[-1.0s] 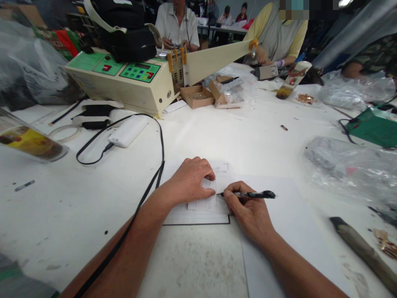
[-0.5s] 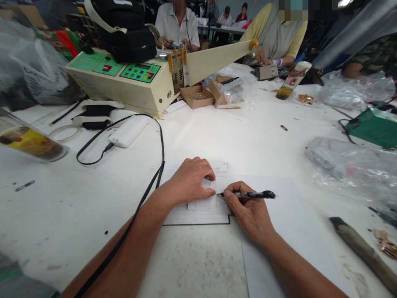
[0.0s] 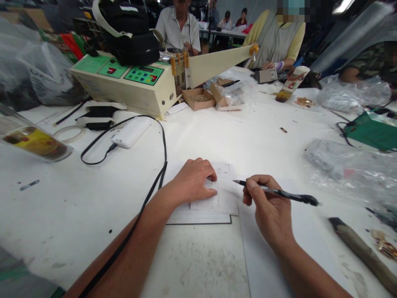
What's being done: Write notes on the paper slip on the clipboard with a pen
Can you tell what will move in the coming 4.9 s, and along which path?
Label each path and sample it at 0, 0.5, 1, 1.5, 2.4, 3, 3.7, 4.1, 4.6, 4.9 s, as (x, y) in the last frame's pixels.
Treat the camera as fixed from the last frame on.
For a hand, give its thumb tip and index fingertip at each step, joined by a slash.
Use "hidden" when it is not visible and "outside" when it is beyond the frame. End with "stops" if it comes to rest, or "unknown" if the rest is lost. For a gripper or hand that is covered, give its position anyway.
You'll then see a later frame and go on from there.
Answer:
black ballpoint pen: (275, 191) (284, 197) (285, 195) (283, 195) (286, 195) (291, 194) (292, 199) (290, 197) (286, 197) (286, 197)
right hand: (248, 181)/(247, 187) (262, 187)/(262, 193) (262, 187)/(262, 196) (262, 188)/(264, 198) (264, 186)/(266, 197) (268, 186)/(270, 202) (265, 191)/(268, 203) stops

